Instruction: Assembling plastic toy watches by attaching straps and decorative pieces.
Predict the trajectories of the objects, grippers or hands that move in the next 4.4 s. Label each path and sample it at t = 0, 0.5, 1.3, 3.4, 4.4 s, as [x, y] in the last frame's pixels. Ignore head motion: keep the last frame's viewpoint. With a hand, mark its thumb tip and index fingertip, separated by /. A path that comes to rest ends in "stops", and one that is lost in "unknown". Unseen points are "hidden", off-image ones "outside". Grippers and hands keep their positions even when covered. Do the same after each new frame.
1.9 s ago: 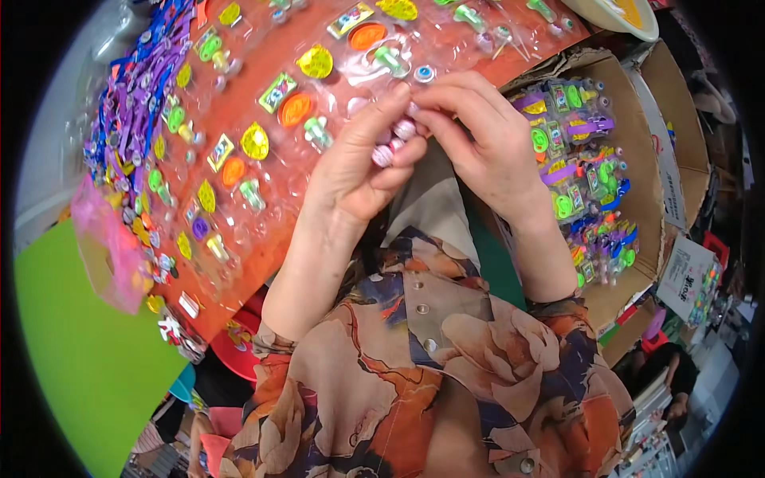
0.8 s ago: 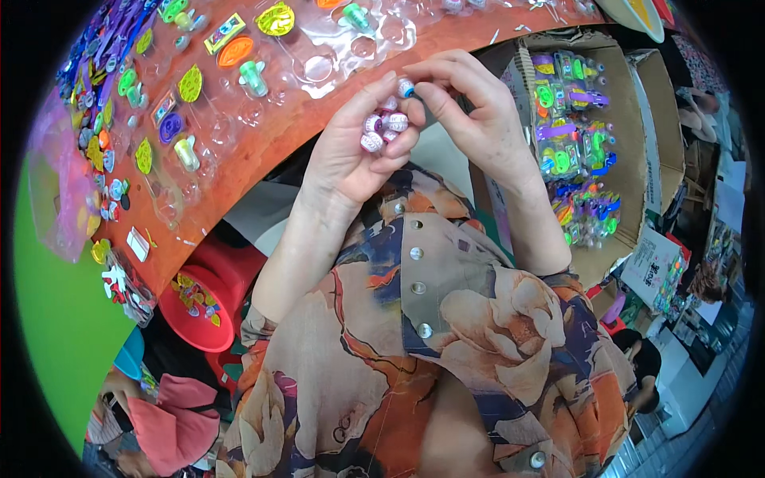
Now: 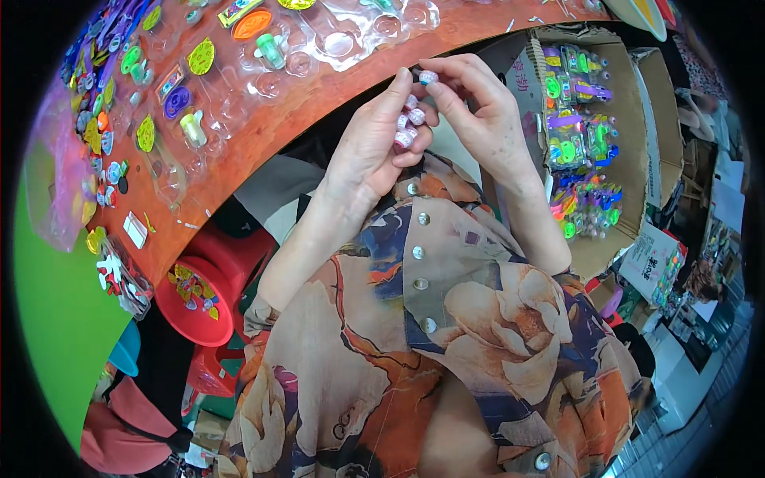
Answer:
blue-iris toy eyeball: [428, 78] [430, 100] [421, 110] [371, 35] hidden
handful of pink toy eyeballs: [408, 122] [399, 131] [394, 116] [351, 150] [283, 190]
pink-iris toy eyeball: hidden hidden hidden [362, 96] [293, 67]
left hand: [398, 71]/[428, 95] [422, 103]/[425, 98] [426, 114]/[420, 109] [343, 89]/[368, 85] [248, 168]/[269, 147]
right hand: [432, 90]/[427, 68] [440, 100]/[432, 89] [441, 110]/[440, 105] [382, 95]/[367, 78] [327, 82]/[308, 72]

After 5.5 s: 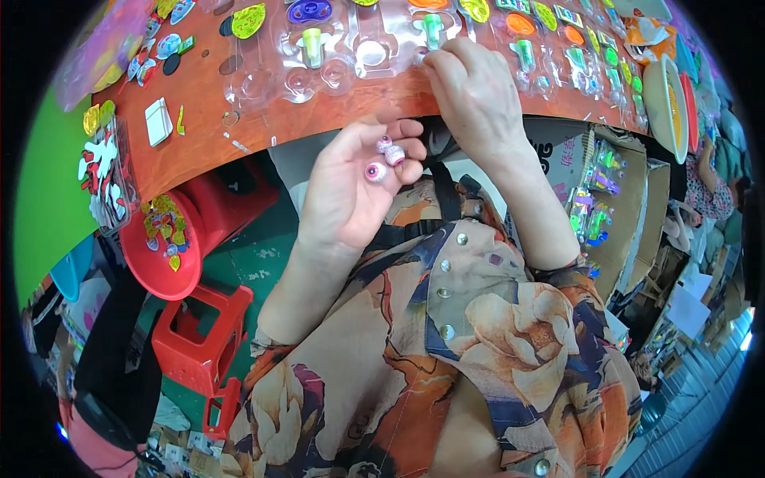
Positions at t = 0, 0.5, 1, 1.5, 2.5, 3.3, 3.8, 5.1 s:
handful of pink toy eyeballs: [385, 159] [358, 139] [352, 161] [319, 176] [321, 147] hidden hidden hidden
pink-iris toy eyeball: hidden [367, 113] [354, 124] [334, 69] [330, 77] stops
left hand: [370, 119]/[394, 111] [350, 116]/[366, 94] [333, 120]/[363, 110] [304, 144]/[323, 134] [305, 135]/[304, 106] [359, 124]/[370, 96] [469, 112]/[469, 91] [421, 100]/[450, 76]
right hand: [437, 75]/[435, 61] [395, 133]/[383, 107] [379, 123]/[377, 106] [356, 89]/[359, 82] [334, 131]/[336, 117] [380, 147]/[373, 122] [541, 114]/[540, 96] [555, 115]/[569, 100]

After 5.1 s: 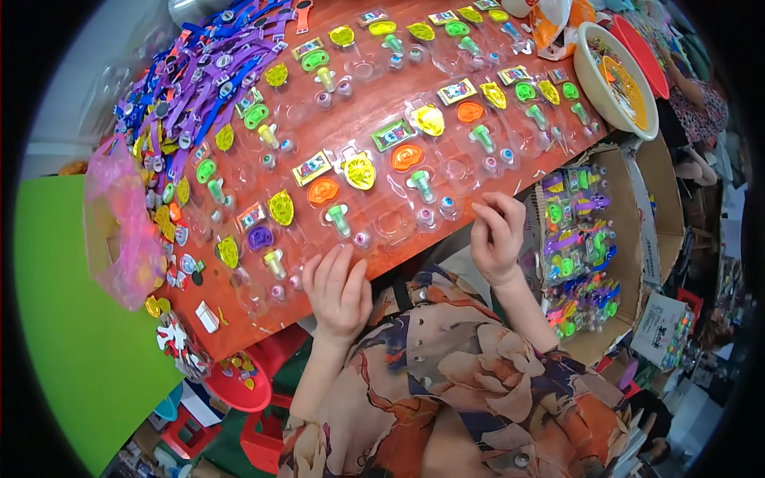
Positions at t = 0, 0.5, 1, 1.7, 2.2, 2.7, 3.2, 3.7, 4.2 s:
purple toy watch: hidden hidden hidden [111, 83] [219, 190] [366, 222] [330, 280] [286, 259] [316, 276]
left hand: [357, 275]/[361, 260] [272, 288]/[271, 284] [172, 158]/[175, 148] [108, 93]/[110, 94] [234, 205]/[239, 204] [299, 333]/[287, 320] [295, 253]/[285, 242] [237, 284]/[236, 265] [261, 255]/[271, 235]
right hand: [477, 217]/[477, 204] [459, 196]/[466, 172] [460, 195]/[466, 170] [458, 214]/[468, 173] [315, 177]/[301, 127] [415, 151]/[387, 139] [366, 267]/[338, 255] [353, 204]/[334, 170] [378, 256]/[340, 208]

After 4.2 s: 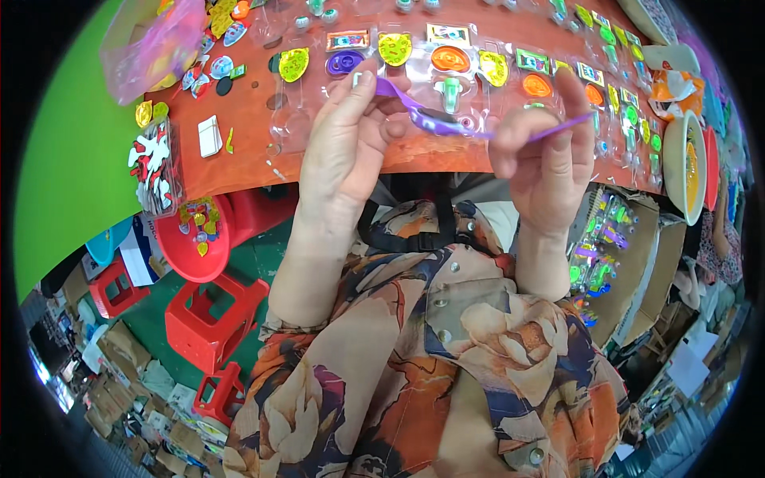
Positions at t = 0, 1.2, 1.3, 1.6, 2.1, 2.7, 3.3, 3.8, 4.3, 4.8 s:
purple toy watch: [439, 121] [430, 132] [431, 132] [421, 113] [335, 91] outside [296, 16] [292, 15] [281, 20] [276, 21]
left hand: [362, 70]/[379, 62] [410, 123]/[416, 115] [410, 128]/[416, 119] [413, 125]/[404, 99] [333, 108]/[318, 83] [257, 38]/[251, 35] [274, 43]/[262, 33] [281, 37]/[276, 35] [264, 38]/[260, 31] [255, 11]/outside
right hand: [568, 134]/[550, 70] [425, 136]/[425, 114] [424, 140]/[425, 115] [413, 120]/[406, 94] [367, 45]/[345, 40] outside [275, 6]/outside outside outside outside

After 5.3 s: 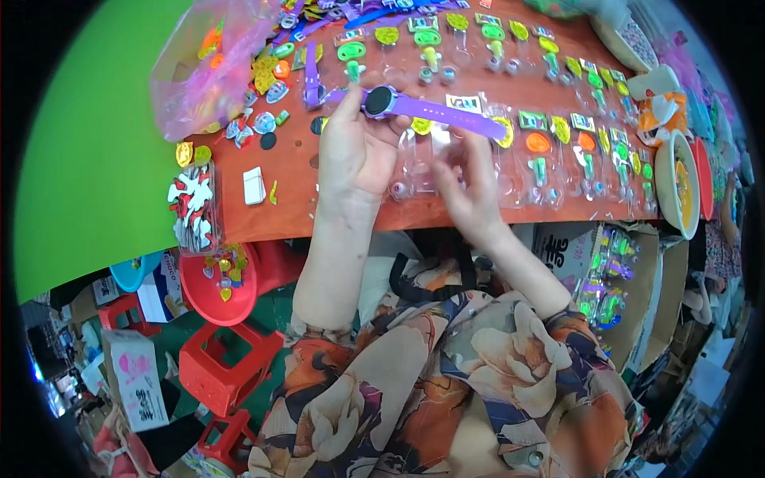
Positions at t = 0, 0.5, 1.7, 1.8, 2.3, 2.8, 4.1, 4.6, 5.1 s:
purple toy watch: [381, 103] [417, 179] [411, 181] [401, 191] [347, 207] [333, 169] [329, 148] [329, 161] [333, 177]
blue toy watch: hidden hidden hidden hidden hidden hidden [366, 16] [364, 13] outside
left hand: [347, 85]/[374, 81] [393, 122]/[408, 108] [426, 191]/[408, 156] [418, 198]/[392, 161] [362, 219]/[341, 200] [358, 197]/[335, 181] [356, 198]/[351, 183] [353, 203]/[341, 179] [398, 109]/[428, 105]
right hand: [433, 169]/[441, 133] [434, 159]/[423, 168] [428, 182]/[429, 168] [428, 185]/[429, 172] [374, 177]/[365, 175] [338, 151]/[340, 142] [348, 143]/[344, 136] [384, 8]/[371, 5] outside

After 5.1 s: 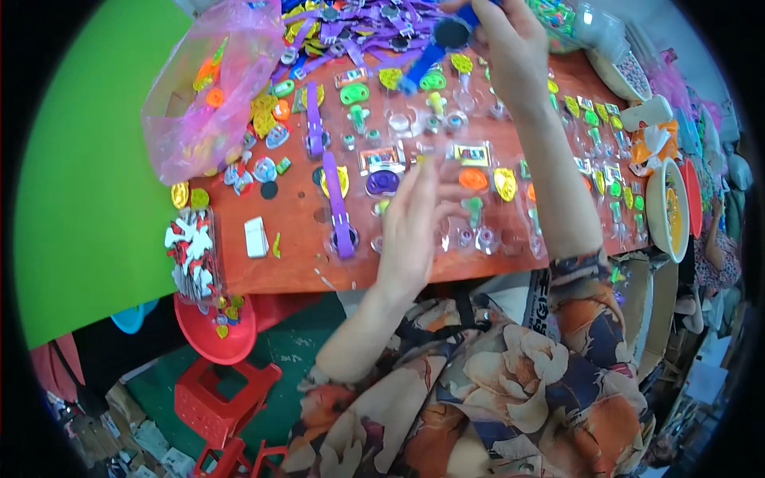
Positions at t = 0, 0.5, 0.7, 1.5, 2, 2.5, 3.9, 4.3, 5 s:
blue toy watch: [451, 33] [484, 249] [473, 263] [451, 282] [450, 283] [451, 279] [447, 259] [434, 218] [431, 211]
left hand: [412, 172]/[439, 164] [439, 211]/[435, 185] [434, 217]/[431, 199] [414, 240]/[415, 221] [416, 250]/[431, 230] [423, 262]/[451, 237] [441, 263]/[425, 243] [438, 248]/[438, 235] [441, 252]/[440, 234]
right hand: outside [497, 237]/[487, 225] [478, 243]/[469, 240] [456, 255]/[451, 260] [445, 258]/[441, 264] [460, 247]/[448, 240] [456, 226]/[452, 214] [429, 199]/[433, 194] [424, 127]/[425, 122]

